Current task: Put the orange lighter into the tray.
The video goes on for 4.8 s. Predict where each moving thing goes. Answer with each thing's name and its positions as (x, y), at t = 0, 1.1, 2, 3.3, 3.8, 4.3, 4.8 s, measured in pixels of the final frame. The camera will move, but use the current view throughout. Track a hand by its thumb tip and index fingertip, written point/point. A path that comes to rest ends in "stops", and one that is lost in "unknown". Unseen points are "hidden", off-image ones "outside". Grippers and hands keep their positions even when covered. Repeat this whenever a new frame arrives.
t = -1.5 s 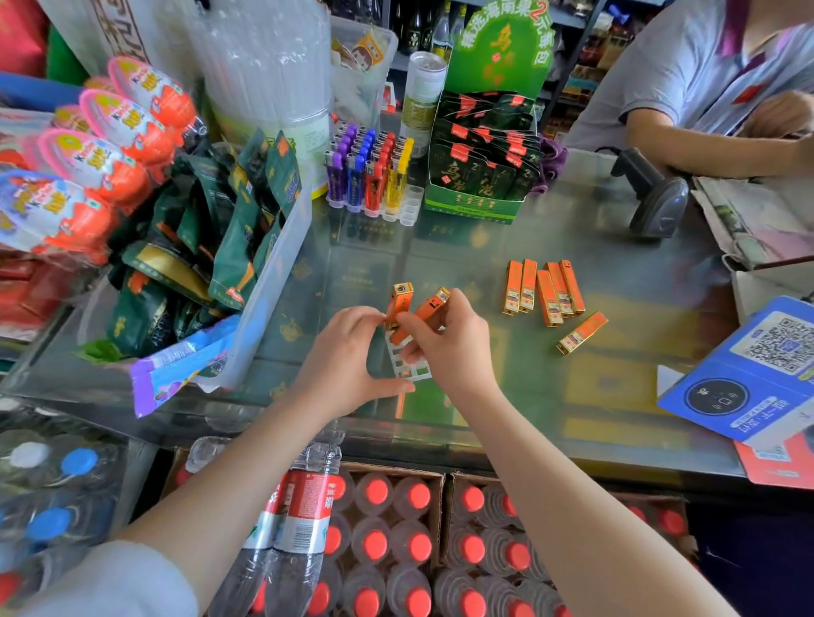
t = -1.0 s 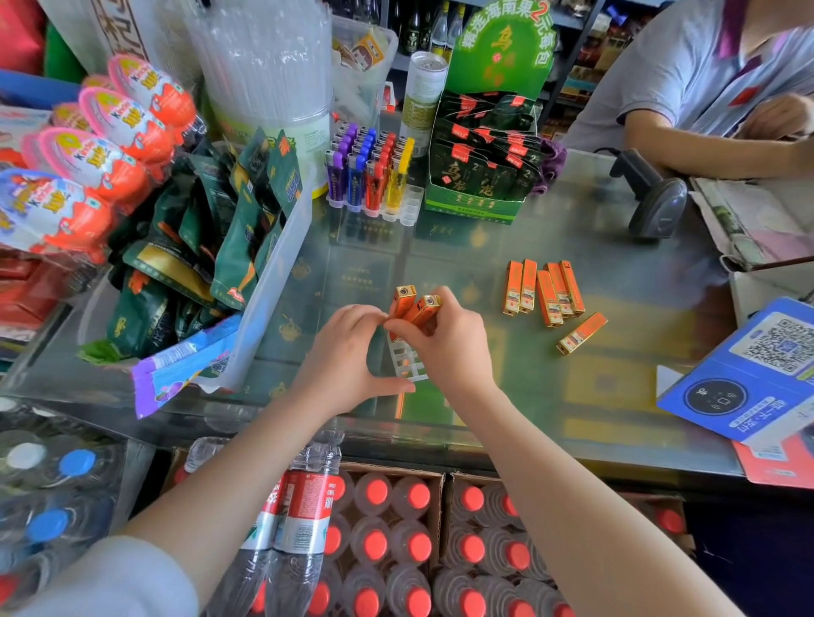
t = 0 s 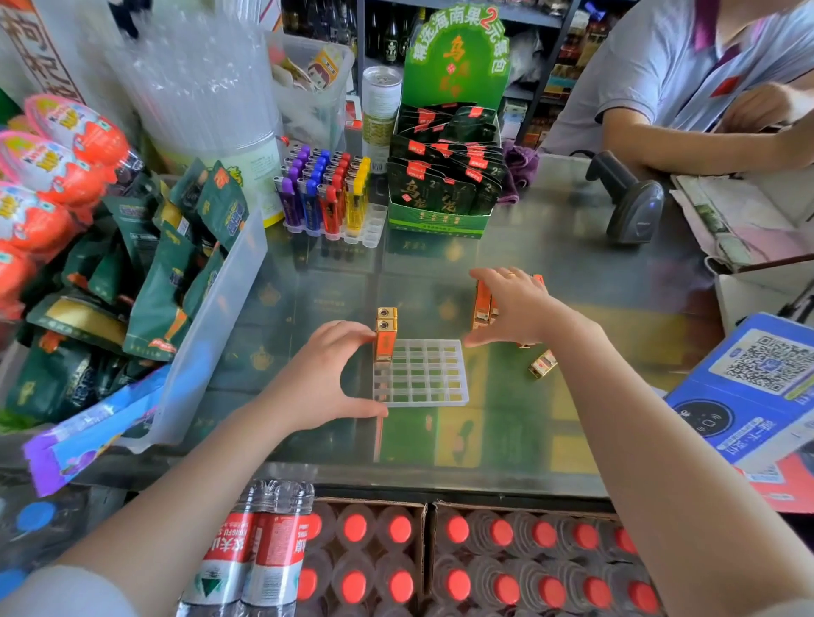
orange lighter: (482, 303) (397, 331) (373, 330) stops
orange lighter: (493, 307) (493, 307) (493, 307) (416, 341) (382, 355) (370, 355) (410, 361)
left hand: (391, 407)/(384, 333) (369, 414)/(355, 342) (369, 414)/(357, 341) (372, 417)/(355, 341) (369, 425)/(349, 348) (368, 426)/(348, 347) (379, 416)/(363, 339)
right hand: (460, 340)/(471, 268) (394, 333)/(397, 316) (373, 353)/(375, 327) (404, 354)/(410, 345) (373, 359)/(385, 356) (365, 354)/(388, 348) (403, 356)/(413, 328)

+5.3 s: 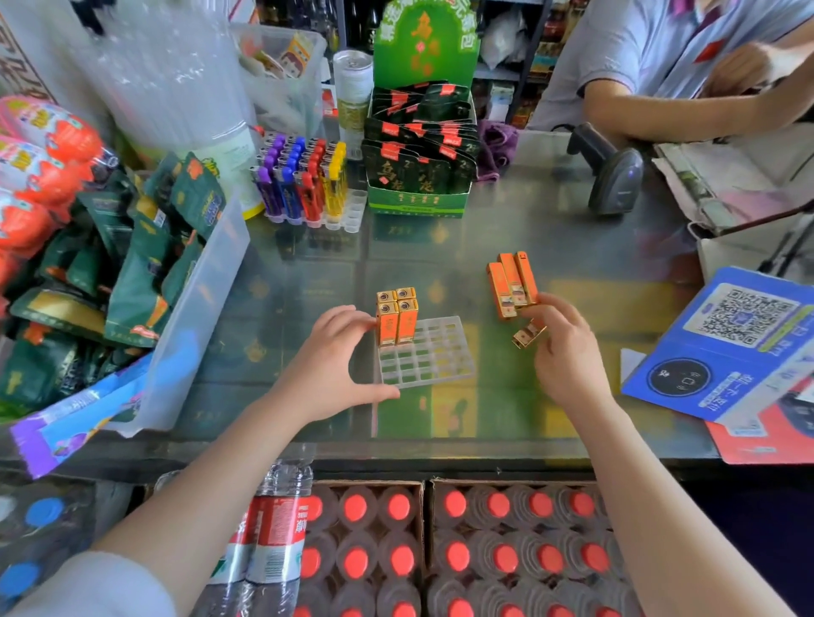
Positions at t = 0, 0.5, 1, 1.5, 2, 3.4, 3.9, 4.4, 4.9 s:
clear plastic grid tray: (425, 354) (425, 354) (425, 354) (425, 354) (425, 354) (425, 354) (425, 354) (408, 345) (395, 358)
orange lighter: (530, 333) (480, 336) (373, 371) (392, 356) (365, 392) (337, 357) (343, 349) (350, 345) (350, 345)
orange lighter: (501, 290) (501, 290) (501, 290) (501, 290) (501, 290) (501, 290) (501, 290) (498, 280) (440, 292)
left hand: (401, 388)/(384, 317) (389, 411)/(369, 338) (363, 420)/(343, 346) (361, 411)/(327, 326) (364, 386)/(371, 366) (357, 405)/(343, 335) (366, 394)/(352, 326) (384, 374)/(373, 304) (369, 392)/(361, 328)
right hand: (551, 344)/(527, 316) (470, 344)/(458, 317) (366, 382)/(382, 366) (419, 327)/(418, 337) (385, 348)/(378, 371) (349, 360)/(369, 345) (363, 352)/(355, 327) (501, 299)/(515, 294) (448, 302)/(449, 304)

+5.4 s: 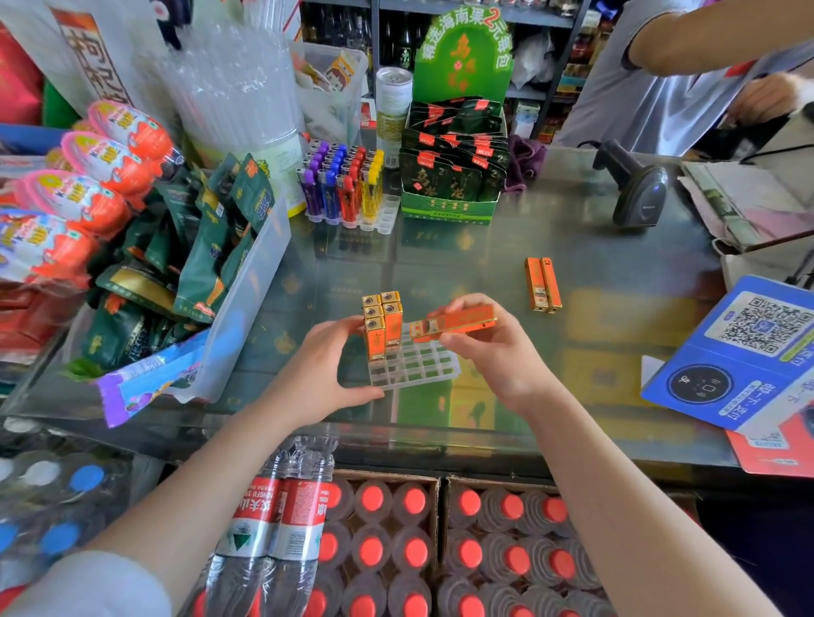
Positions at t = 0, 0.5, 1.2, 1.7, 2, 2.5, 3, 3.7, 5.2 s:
clear plastic grid tray: (413, 359) (398, 369) (427, 343) (422, 361) stops
orange lighter: (453, 323) (406, 331) (409, 318) stops
orange lighter: (537, 284) (537, 284) (534, 277) (476, 275) (418, 310) (371, 354) (390, 331) (388, 324) (391, 337)
orange lighter: (551, 284) (551, 284) (547, 267) (498, 276) (456, 321) (459, 325) (445, 321) (419, 333) (412, 332)
left hand: (386, 390)/(376, 319) (387, 388)/(372, 317) (399, 375)/(387, 305) (370, 296)/(366, 266) (443, 321)/(438, 297) (374, 361)/(376, 339) (393, 341)/(395, 316) (391, 335)/(386, 309) (405, 372)/(384, 313)
right hand: (437, 339)/(445, 316) (390, 343)/(413, 334) (528, 292)/(542, 279) (485, 293)/(494, 271) (433, 343)/(446, 298) (460, 304)/(435, 311) (434, 315)/(444, 308) (396, 345)/(423, 331) (394, 345)/(426, 321)

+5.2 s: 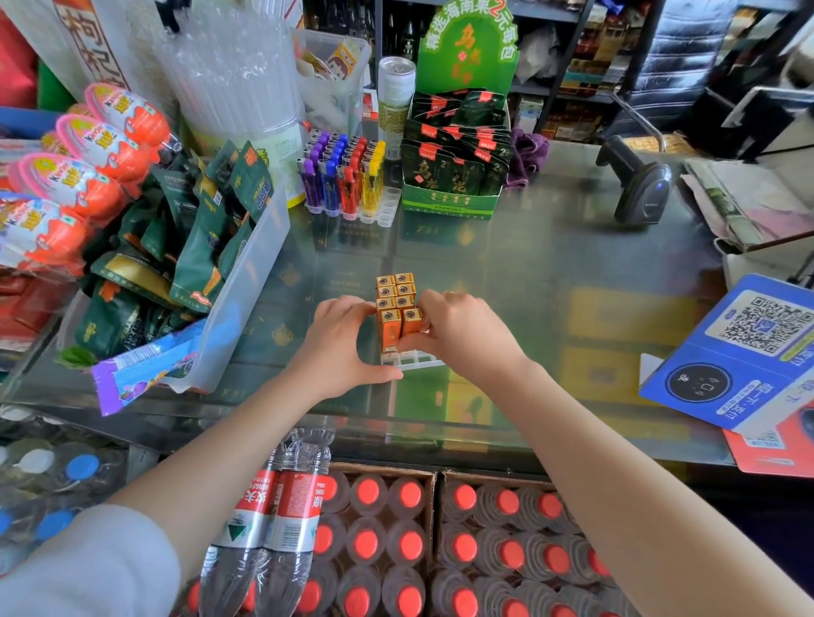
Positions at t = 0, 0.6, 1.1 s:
clear plastic grid tray: (415, 356) (417, 340) (385, 299)
left hand: (403, 365)/(383, 307) (403, 367)/(380, 306) (375, 338)/(351, 290)
right hand: (392, 339)/(425, 315) (413, 339)/(419, 300) (415, 341)/(418, 321)

